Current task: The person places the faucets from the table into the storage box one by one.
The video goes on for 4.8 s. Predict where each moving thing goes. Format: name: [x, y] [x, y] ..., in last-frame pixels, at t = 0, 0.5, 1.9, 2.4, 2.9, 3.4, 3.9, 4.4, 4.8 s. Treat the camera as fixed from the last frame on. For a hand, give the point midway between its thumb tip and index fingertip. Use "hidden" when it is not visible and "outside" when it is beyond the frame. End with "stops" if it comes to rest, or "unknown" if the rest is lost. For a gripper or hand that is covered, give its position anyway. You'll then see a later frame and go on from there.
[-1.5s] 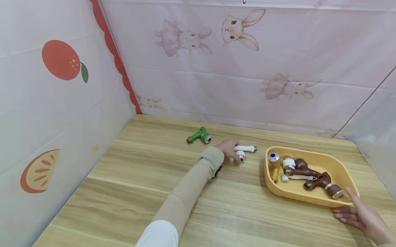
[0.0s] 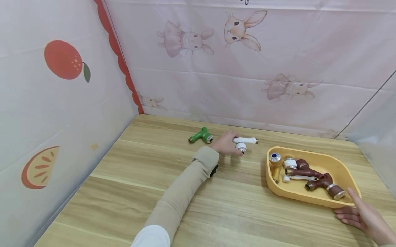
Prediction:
white faucet: [244, 142] [246, 140] [263, 144] [276, 149] [287, 159] [289, 165] [291, 167] [293, 171] [294, 170]
left hand: [239, 147] [241, 145] [257, 149] [270, 154] [282, 163] [285, 169] [287, 169] [287, 166] [279, 163]

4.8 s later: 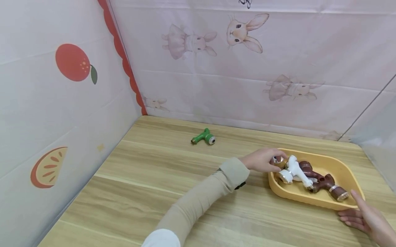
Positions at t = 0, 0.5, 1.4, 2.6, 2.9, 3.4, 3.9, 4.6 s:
left hand: [281, 164] [274, 159] [254, 154] [225, 148] [220, 146] [213, 141] [207, 136] [201, 133]

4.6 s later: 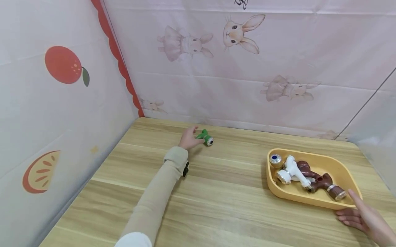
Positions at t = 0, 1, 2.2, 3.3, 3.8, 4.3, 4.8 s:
green faucet: [204, 137] [204, 136] [204, 136] [208, 139] [210, 135] [212, 135] [217, 136]
left hand: [199, 133] [196, 138] [196, 139] [201, 132] [204, 129] [204, 129] [209, 130]

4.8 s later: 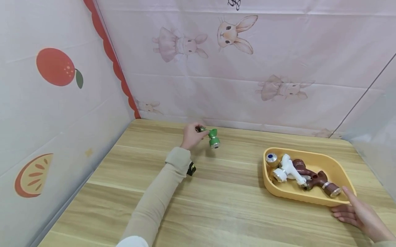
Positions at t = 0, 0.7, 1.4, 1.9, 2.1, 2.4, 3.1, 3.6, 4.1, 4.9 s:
green faucet: [212, 135] [224, 135] [241, 138] [252, 139] [256, 139] [263, 142] [288, 150] [298, 154] [307, 167] [293, 184]
left hand: [205, 130] [217, 131] [233, 132] [245, 133] [248, 133] [256, 136] [280, 143] [292, 146] [302, 157] [300, 167]

